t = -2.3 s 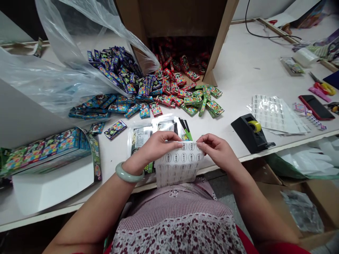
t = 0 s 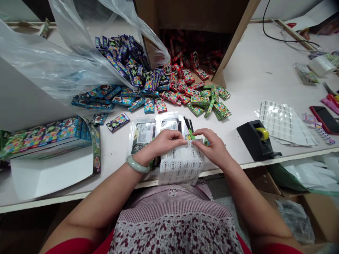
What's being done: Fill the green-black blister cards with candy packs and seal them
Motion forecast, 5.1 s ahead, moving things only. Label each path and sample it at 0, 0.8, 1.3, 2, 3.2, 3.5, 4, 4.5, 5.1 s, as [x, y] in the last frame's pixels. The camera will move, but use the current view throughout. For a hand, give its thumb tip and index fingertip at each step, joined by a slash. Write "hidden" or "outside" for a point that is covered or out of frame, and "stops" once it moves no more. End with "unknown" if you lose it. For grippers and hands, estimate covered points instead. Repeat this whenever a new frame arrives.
white sheet of round stickers: [182, 163] [179, 162] [179, 162] [181, 164] [183, 161] [186, 157] [213, 147] [202, 161] [202, 161]
green candy pack stack: [207, 142] [207, 142] [207, 142] [207, 142] [207, 142] [215, 145] [212, 150] hidden hidden
green-black blister card pouch: [143, 140] [143, 140] [143, 140] [143, 140] [143, 140] [143, 140] [143, 140] [141, 147] [123, 160]
left hand: [188, 142]/[183, 147] [177, 139]/[176, 140] [173, 139]/[171, 140] [173, 140]/[172, 141] [173, 138]/[172, 141] [175, 130]/[172, 131] [204, 125]/[202, 124] [136, 151]/[127, 147] [110, 154]/[115, 151]
right hand: [193, 142]/[192, 138] [184, 141]/[185, 141] [185, 140]/[185, 141] [180, 142]/[182, 143] [190, 139]/[189, 132] [219, 151]/[215, 141] [219, 157]/[212, 149] [172, 142]/[169, 140] [126, 144]/[133, 141]

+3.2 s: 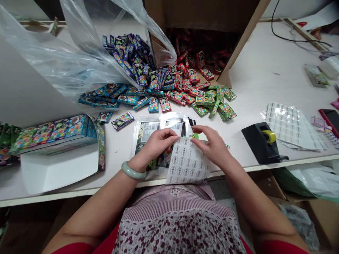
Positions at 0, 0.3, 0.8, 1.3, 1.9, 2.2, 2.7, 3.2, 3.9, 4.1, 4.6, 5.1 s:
white sheet of round stickers: [188, 162] [192, 158] [218, 149] [206, 162] stops
green candy pack stack: [226, 147] [221, 147] [218, 152] hidden hidden hidden [217, 154] stops
green-black blister card pouch: [147, 139] [147, 139] [147, 139] [144, 146] [123, 161] [121, 160] [112, 184] [126, 182] [124, 176] [127, 183] [125, 201] [134, 194]
left hand: [179, 138]/[177, 141] [180, 131]/[177, 132] [209, 126]/[207, 125] [140, 150]/[132, 146] [116, 153]/[121, 149] [120, 159]/[126, 147] [101, 174]/[112, 155] [108, 177]/[118, 160] [105, 149]/[107, 141] [104, 155]/[107, 147] [104, 172]/[103, 154] [120, 164]/[127, 163]
right hand: [196, 140]/[194, 133] [224, 153]/[219, 142] [223, 159]/[217, 151] [177, 142]/[174, 140] [132, 143]/[138, 141] [127, 150]/[131, 148] [121, 176]/[134, 165] [135, 170]/[147, 166] [136, 182]/[143, 178] [139, 182]/[150, 180] [133, 179]/[141, 168] [149, 160]/[154, 162]

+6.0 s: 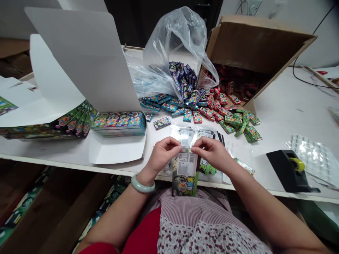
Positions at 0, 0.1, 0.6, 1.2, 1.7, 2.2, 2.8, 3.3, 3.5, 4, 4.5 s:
green-black blister card pouch: [185, 174] [185, 176] [187, 176] [200, 162] [198, 165] [200, 165] [196, 168] [195, 169] [197, 168] [181, 137] [192, 142]
bunch of green candy packs: hidden hidden hidden hidden hidden hidden hidden hidden [263, 127] [257, 128] [249, 126]
left hand: [182, 147]/[180, 149] [181, 150]/[179, 153] [183, 158]/[182, 156] [192, 139]/[190, 137] [191, 144]/[191, 143] [195, 145]/[194, 142] [195, 146]/[196, 145] [196, 147]/[193, 144] [197, 147]/[196, 141] [169, 132]/[165, 127] [185, 150]/[188, 131]
right hand: [191, 149]/[194, 152] [192, 152]/[195, 155] [199, 159]/[198, 159] [205, 139]/[205, 139] [255, 146]/[252, 144] [256, 154]/[256, 155] [199, 143]/[202, 146] [196, 143]/[198, 144] [196, 144]/[197, 146] [249, 132]/[254, 130] [246, 133]/[243, 128]

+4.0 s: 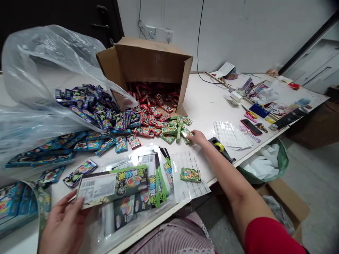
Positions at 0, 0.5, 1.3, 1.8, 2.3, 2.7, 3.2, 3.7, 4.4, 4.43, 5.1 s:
green-black blister card pouch: [114, 186] [130, 183] [127, 181] [128, 189] [120, 192] [123, 194] [114, 194] [100, 199] [116, 196] [117, 196] [110, 198]
bunch of green candy packs: [187, 135] [172, 143] [148, 158] [133, 181] hidden hidden hidden hidden hidden hidden hidden
bunch of red candy packs: hidden hidden hidden hidden hidden hidden [141, 134] [146, 151] [141, 175] [140, 178] hidden
left hand: [87, 193]/[79, 188] [124, 199]/[119, 174] [124, 198]/[114, 170] [125, 208]/[114, 178] [120, 210]/[108, 183] [122, 212]/[111, 185] [112, 213]/[99, 185] [103, 215]/[86, 188] [115, 218]/[103, 185] [116, 218]/[104, 185] [113, 219]/[97, 188]
right hand: [187, 137]/[190, 134] [179, 145]/[178, 139] [158, 156]/[161, 141] [147, 177]/[143, 163] [135, 185]/[132, 173] [136, 175]/[133, 176] [141, 132]/[145, 132] [144, 143]/[142, 144] [153, 181]/[136, 165] [153, 184]/[134, 170] [125, 165]/[122, 161]

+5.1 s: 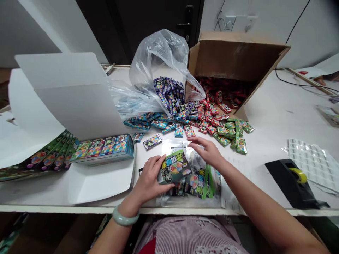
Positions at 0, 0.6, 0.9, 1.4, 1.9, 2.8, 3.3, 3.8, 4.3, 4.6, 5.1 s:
green-black blister card pouch: [174, 167] [168, 165] [166, 164] [169, 162] [164, 162] [180, 171] [180, 173] [180, 173] [180, 175] [177, 175] [161, 163]
bunch of blue candy packs: [179, 131] [180, 130] [193, 139] [184, 151] [184, 151] [184, 151] [184, 151] [184, 151] [184, 151] [184, 151] [182, 155]
bunch of purple candy packs: hidden hidden [184, 111] [184, 109] [192, 129] [202, 168] hidden hidden hidden hidden hidden
left hand: [173, 184]/[168, 156] [167, 180]/[160, 153] [165, 178]/[158, 153] [166, 177]/[160, 152] [164, 175]/[156, 151] [175, 187]/[175, 158] [176, 191]/[173, 162] [176, 188]/[173, 162] [177, 190]/[174, 163] [176, 189]/[173, 161] [164, 178]/[156, 153]
right hand: [188, 147]/[185, 142] [178, 129]/[179, 123] [195, 140]/[191, 136] [182, 114]/[186, 107] [199, 130]/[200, 126] [209, 179]/[197, 161] [199, 174]/[193, 161] [195, 170]/[193, 158] [195, 171]/[191, 158] [194, 170]/[190, 155] [186, 152]/[181, 149]

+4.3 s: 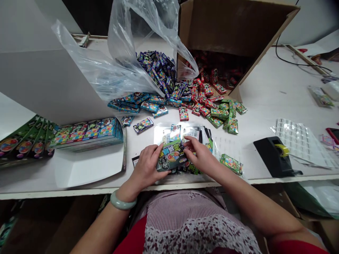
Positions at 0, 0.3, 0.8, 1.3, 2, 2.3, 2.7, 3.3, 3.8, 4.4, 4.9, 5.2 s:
green-black blister card pouch: [171, 156] [168, 155] [150, 145] [167, 145] [168, 154] [169, 157] [168, 149] [174, 146] [176, 176] [173, 180] stops
bunch of blue candy packs: [175, 132] [175, 132] [173, 137] [183, 131] [187, 147] [189, 151] [182, 135] [187, 135] hidden hidden hidden hidden
left hand: [168, 169]/[165, 144] [167, 168]/[163, 142] [155, 159]/[144, 135] [166, 161]/[158, 136] [166, 170]/[160, 142] [166, 174]/[162, 144] [166, 164]/[157, 140] [176, 162]/[161, 139] [170, 169]/[162, 147] [161, 153]/[163, 151] [167, 154]/[164, 155] [164, 157]/[164, 161]
right hand: [186, 151]/[182, 139] [184, 149]/[181, 136] [178, 134]/[173, 131] [188, 137]/[185, 120] [187, 142]/[185, 136] [190, 147]/[189, 142] [184, 147]/[182, 135] [187, 148]/[187, 131] [188, 154]/[194, 142] [183, 153]/[184, 149] [176, 153]/[179, 154] [179, 155]/[180, 157]

